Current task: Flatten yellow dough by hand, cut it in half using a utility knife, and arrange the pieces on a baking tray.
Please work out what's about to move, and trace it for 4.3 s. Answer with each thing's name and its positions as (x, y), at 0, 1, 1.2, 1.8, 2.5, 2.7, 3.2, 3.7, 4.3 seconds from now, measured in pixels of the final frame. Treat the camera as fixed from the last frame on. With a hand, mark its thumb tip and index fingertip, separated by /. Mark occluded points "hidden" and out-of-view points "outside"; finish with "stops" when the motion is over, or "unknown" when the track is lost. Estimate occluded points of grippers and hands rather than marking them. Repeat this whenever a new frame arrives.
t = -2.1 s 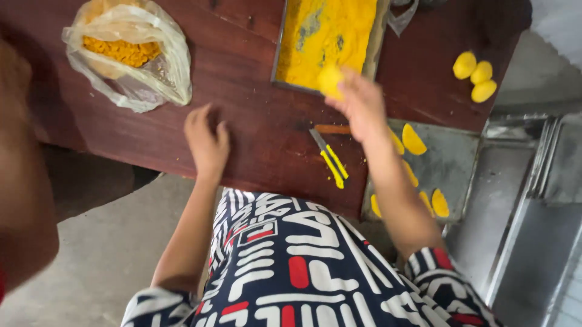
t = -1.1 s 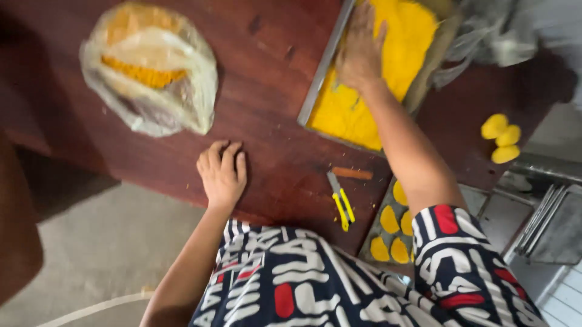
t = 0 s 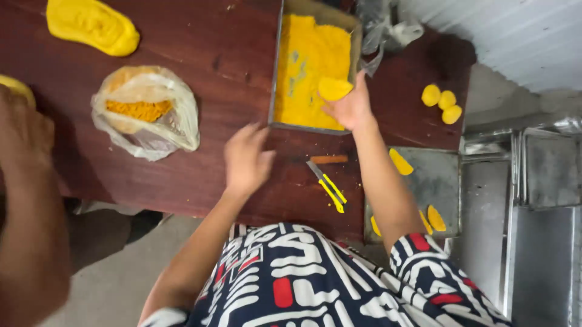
half-moon yellow dough piece: (335, 88) (366, 87) (365, 86) (369, 87) (361, 125) (396, 167) (458, 211) (451, 209) (394, 213)
round yellow dough piece: (431, 94) (431, 94) (431, 94) (431, 94) (431, 94) hidden hidden hidden (383, 78)
left hand: (273, 149)/(267, 127) (349, 109)/(342, 78) (346, 107)/(335, 76) (345, 108)/(334, 78) (323, 111)/(322, 112) (356, 146)/(354, 145) (433, 194)/(429, 186) (424, 193)/(425, 186) (215, 213)/(211, 198)
right hand: (367, 68)/(332, 69) (389, 75)/(349, 74) (389, 76)/(348, 77) (393, 76)/(352, 75) (369, 110)/(335, 112) (397, 159)/(369, 154) (443, 213)/(441, 210) (432, 211)/(437, 210) (390, 90)/(395, 79)

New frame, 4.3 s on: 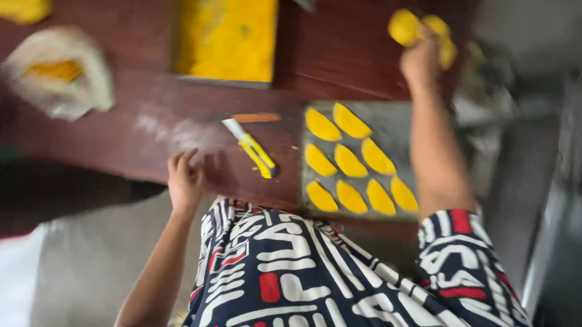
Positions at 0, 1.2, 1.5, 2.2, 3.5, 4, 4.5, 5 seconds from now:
yellow utility knife: (251, 148) (251, 148) (281, 165) (300, 161) (325, 159) stops
round yellow dough piece: (405, 27) (247, 136) (258, 145) (245, 146) (212, 160) (240, 151) (249, 135) (243, 131)
left hand: (203, 166)/(198, 151) (192, 142)/(191, 127) (256, 160)/(262, 135) (245, 158)/(250, 136) (188, 143)/(186, 129) (245, 162)/(246, 137) (236, 174)/(246, 145) (230, 174)/(240, 143)
right hand: (416, 42)/(424, 29) (272, 154)/(275, 139) (302, 173)/(312, 160) (292, 158)/(300, 145) (215, 117)/(223, 109) (243, 162)/(253, 134) (232, 173)/(253, 142) (226, 168)/(248, 143)

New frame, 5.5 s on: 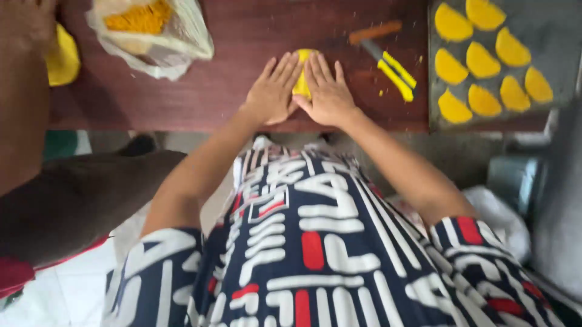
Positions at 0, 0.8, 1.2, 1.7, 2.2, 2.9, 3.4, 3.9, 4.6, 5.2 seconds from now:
yellow utility knife: (390, 69) (370, 70) (382, 68) (406, 77) (410, 96) (349, 90) (337, 99) (383, 68) (397, 101) (397, 101)
round yellow dough piece: (304, 73) (304, 77) (322, 78) (351, 89) (343, 81) (345, 86) (336, 83) (335, 88) (331, 97) (363, 29)
left hand: (302, 112)/(298, 72) (342, 104)/(326, 66) (327, 105)/(313, 71) (348, 100)/(331, 66) (371, 100)/(354, 60) (332, 110)/(324, 77) (326, 111)/(316, 78) (323, 83)/(321, 64) (272, 121)/(265, 114) (270, 128)/(266, 121)
right hand: (295, 108)/(309, 69) (368, 99)/(382, 74) (377, 100)/(394, 75) (408, 93)/(419, 77) (405, 102)/(413, 88) (345, 120)/(358, 83) (331, 133)/(343, 97) (385, 87)/(392, 72) (332, 85)/(329, 75) outside

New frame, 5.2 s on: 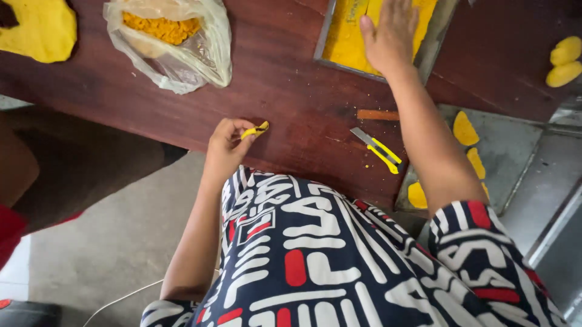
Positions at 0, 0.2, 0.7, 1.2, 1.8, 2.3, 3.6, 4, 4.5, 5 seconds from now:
round yellow dough piece: (358, 72) (374, 53) (417, 1) (432, 74) (542, 199) (540, 213) hidden hidden hidden hidden
half-moon yellow dough piece: (255, 131) (251, 130) (270, 143) (318, 142) (486, 191) (500, 201) (400, 77) outside hidden hidden
left hand: (252, 138)/(250, 131) (250, 138)/(248, 131) (270, 143)/(268, 133) (315, 137)/(319, 126) (534, 189)/(519, 184) (538, 202)/(530, 193) (283, 110)/(271, 89) (224, 109)/(219, 91) (222, 104)/(219, 92) (229, 103)/(226, 92)
right hand: (358, 26)/outside (346, 28)/outside outside (476, 75)/(440, 56) outside/(552, 188) (567, 223)/(546, 210) (407, 85)/(404, 71) outside outside outside

